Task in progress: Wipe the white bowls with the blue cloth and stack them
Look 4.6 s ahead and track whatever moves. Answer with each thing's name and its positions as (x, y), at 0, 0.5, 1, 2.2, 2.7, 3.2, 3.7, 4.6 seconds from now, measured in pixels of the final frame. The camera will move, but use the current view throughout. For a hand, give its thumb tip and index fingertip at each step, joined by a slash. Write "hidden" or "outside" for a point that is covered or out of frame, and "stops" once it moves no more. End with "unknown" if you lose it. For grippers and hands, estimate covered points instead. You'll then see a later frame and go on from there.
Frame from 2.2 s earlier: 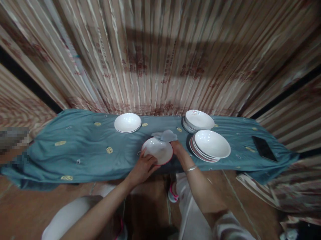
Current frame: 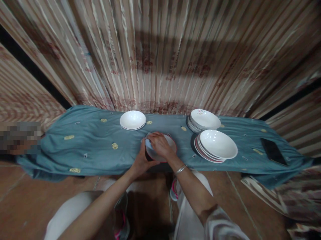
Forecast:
white bowl with red rim: (160, 150) (161, 148) (159, 148) (161, 148) (161, 148) (165, 150) (222, 135) (217, 140)
blue cloth: (149, 144) (166, 142) (167, 157) (167, 132) stops
left hand: (159, 161)/(144, 137) (160, 160)/(150, 139) (159, 160)/(153, 141) (159, 162)/(149, 139) (158, 162)/(150, 139) (159, 164)/(152, 140) (219, 150)/(206, 123) (220, 154)/(206, 130)
right hand: (151, 140)/(148, 141) (172, 139)/(171, 141) (172, 157)/(168, 153) (171, 133)/(170, 132) (177, 147)/(174, 147) (184, 149)/(179, 150) (244, 138)/(235, 136) (235, 144)/(226, 141)

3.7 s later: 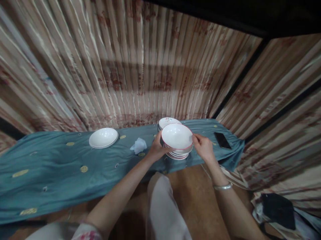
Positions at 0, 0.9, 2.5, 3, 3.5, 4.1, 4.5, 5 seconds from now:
white bowl with red rim: (178, 138) (178, 142) stops
blue cloth: (139, 146) (139, 146) (139, 146) (139, 146) (139, 146) (139, 146) (141, 142) (132, 149)
white bowl with floral pattern: (103, 137) (103, 137) (104, 139) (103, 139) (109, 137) (120, 149) (122, 153) (126, 153)
left hand: (176, 150)/(166, 130) (180, 153)/(170, 136) (106, 148)/(91, 144) unknown
right hand: (193, 137)/(189, 136) (192, 142)/(188, 141) (115, 140)/(118, 133) (114, 139)/(117, 132) (122, 141)/(125, 131) (143, 142)/(143, 137) (143, 144)/(144, 137) (135, 151)/(134, 142)

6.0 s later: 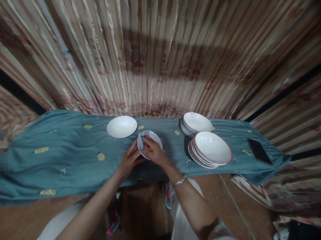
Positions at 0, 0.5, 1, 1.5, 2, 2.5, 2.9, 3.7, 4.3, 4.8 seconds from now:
blue cloth: (141, 141) (155, 136) (146, 147) (146, 140) (147, 151) (137, 142) (143, 134) (148, 150) (138, 148) (135, 150)
left hand: (142, 149)/(139, 138) (142, 149)/(138, 139) (137, 146)/(137, 140) stops
right hand: (143, 146)/(138, 138) (154, 144)/(150, 141) (146, 152)/(143, 154) (145, 148)/(140, 143) (146, 151)/(150, 158) (140, 147)/(134, 141) (145, 143)/(142, 133) (151, 149)/(151, 154) (139, 149)/(136, 145) (137, 150)/(133, 146)

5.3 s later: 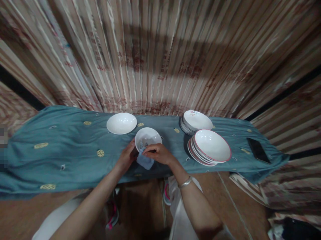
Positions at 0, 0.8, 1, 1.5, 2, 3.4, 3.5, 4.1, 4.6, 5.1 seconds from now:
blue cloth: (145, 159) (141, 141) (142, 135) (151, 138) (145, 144) (145, 137) (147, 135) (157, 142) (151, 156) (149, 141)
left hand: (137, 142)/(140, 137) (143, 149)/(139, 136) (144, 150)/(139, 136) (144, 150)/(139, 136) (145, 151)/(140, 136) (146, 153)/(141, 136) (146, 152)/(141, 136) (145, 150)/(140, 135) (147, 150)/(142, 135) (148, 150)/(143, 135)
right hand: (144, 155)/(141, 156) (141, 140)/(135, 135) (142, 138)/(137, 132) (152, 144)/(150, 144) (144, 147)/(138, 145) (145, 142)/(141, 134) (146, 142)/(144, 133) (158, 145)/(154, 145) (152, 154)/(148, 158) (146, 140)/(144, 133)

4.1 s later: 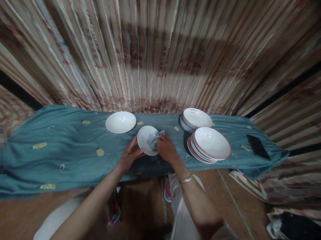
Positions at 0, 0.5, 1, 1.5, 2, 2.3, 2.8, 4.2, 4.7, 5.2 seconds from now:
blue cloth: (156, 140) (151, 154) (148, 139) (148, 141) (155, 150) (158, 147) (162, 140) (151, 126) (130, 141) (146, 127)
white bowl with floral pattern: (149, 141) (151, 140) (151, 140) (148, 139) (143, 139) (143, 140) (143, 140) (141, 139) (143, 134) (141, 136)
left hand: (144, 148)/(139, 134) (146, 149)/(141, 134) (148, 149)/(143, 134) (143, 146)/(139, 134) (138, 147)/(137, 142) (135, 148)/(131, 141) (143, 153)/(147, 152) (135, 136)/(141, 137) (133, 138)/(137, 137) unknown
right hand: (157, 143)/(154, 143) (152, 152)/(148, 157) (146, 139)/(143, 131) (147, 146)/(145, 149) (153, 141)/(152, 142) (158, 138)/(157, 140) (164, 131)/(163, 135) (151, 128)/(150, 121) (131, 145)/(127, 133) (146, 128)/(143, 123)

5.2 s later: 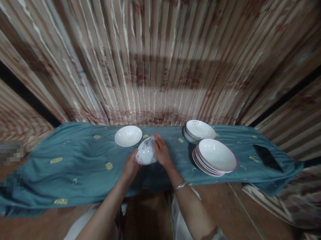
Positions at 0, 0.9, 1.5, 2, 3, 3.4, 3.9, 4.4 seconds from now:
blue cloth: (152, 140) (147, 144) (152, 144) (156, 145) (161, 145) (156, 149) (151, 149) (160, 144)
right hand: (153, 141)/(150, 136) (149, 149)/(146, 139) (157, 142)/(154, 140) (157, 145)/(153, 138) (161, 147)/(159, 142) (156, 154)/(160, 143) (154, 156)/(150, 143) (160, 145)/(158, 137)

